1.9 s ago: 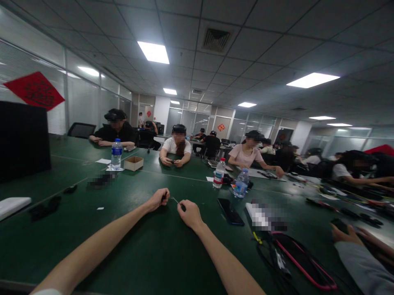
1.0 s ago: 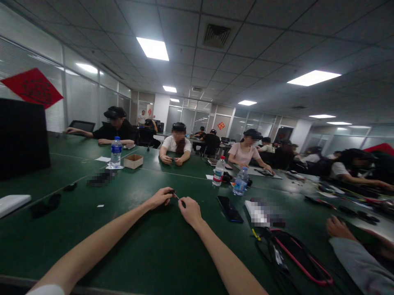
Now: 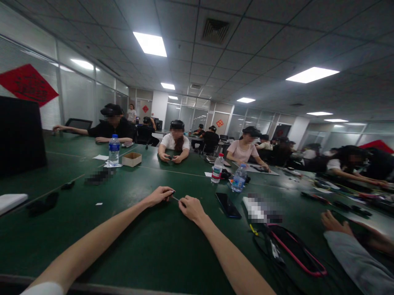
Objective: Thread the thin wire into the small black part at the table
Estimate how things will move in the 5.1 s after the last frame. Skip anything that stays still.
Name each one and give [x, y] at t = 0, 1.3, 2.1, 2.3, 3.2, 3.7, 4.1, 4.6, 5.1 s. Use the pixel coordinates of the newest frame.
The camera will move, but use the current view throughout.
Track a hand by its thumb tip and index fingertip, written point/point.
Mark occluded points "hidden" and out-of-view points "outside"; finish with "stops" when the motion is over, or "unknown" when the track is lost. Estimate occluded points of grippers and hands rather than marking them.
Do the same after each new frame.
thin metal wire tool with black handle: [178, 200] [177, 201] [174, 199] [174, 200] [175, 199] [175, 198] [181, 196] [175, 199] [184, 193]
right hand: [178, 203]/[179, 206] [177, 201]/[179, 203] [175, 203]/[175, 199] [175, 204]/[174, 199] [177, 199]/[178, 200] [177, 198]/[178, 201] [184, 197]/[184, 199] [176, 200]/[177, 201] [184, 195]/[184, 197]

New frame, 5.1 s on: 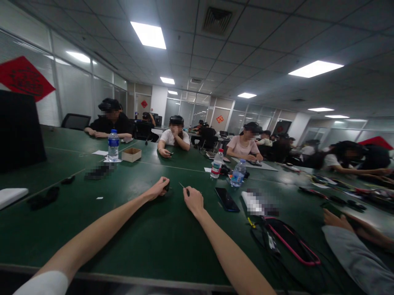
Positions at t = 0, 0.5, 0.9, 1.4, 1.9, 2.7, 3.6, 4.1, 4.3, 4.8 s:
thin metal wire tool with black handle: [184, 188] [177, 190] stops
right hand: [184, 189]/[184, 191] [178, 192]/[178, 191] [178, 192]/[177, 192] [178, 192]/[177, 192] [177, 194]/[177, 195] stops

